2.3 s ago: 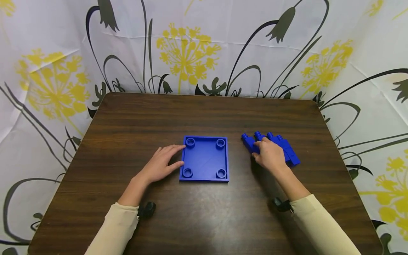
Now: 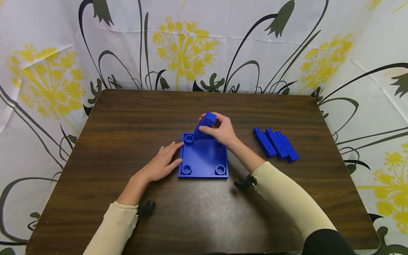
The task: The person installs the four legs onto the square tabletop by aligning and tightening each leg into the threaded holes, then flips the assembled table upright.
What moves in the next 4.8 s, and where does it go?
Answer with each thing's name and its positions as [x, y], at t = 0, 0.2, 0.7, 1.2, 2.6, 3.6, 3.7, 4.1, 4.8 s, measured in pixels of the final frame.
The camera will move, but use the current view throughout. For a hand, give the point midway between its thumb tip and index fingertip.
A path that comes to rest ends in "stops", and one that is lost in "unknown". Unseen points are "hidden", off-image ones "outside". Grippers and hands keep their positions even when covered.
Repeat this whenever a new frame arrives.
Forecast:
blue square table leg: [204, 126] [196, 127] [191, 128] stops
right hand: [194, 122] [185, 122] [178, 125] [178, 125] [178, 129] stops

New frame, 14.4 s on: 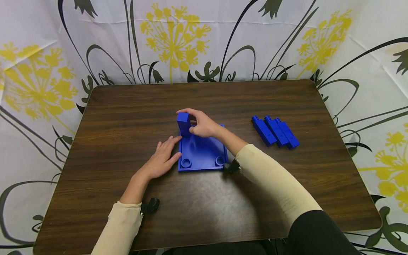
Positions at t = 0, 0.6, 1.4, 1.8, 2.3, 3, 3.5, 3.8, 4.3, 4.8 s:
right hand: [176, 121] [176, 123] [176, 125] [177, 126] [177, 122] [179, 122] [208, 126] [244, 125] [254, 130] [251, 128]

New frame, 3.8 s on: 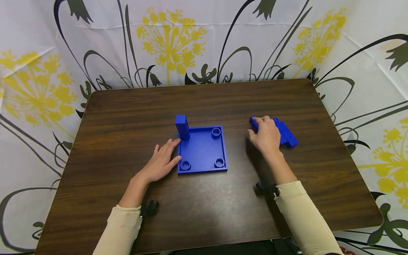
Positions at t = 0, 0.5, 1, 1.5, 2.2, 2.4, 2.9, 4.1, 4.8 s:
blue square table leg: [261, 131] [261, 130] [257, 127] [256, 117] [247, 116] [237, 116] [217, 122] stops
right hand: [241, 125] [252, 130] [249, 128] [247, 117] [240, 112] [230, 114] [210, 121] [206, 123] [205, 120]

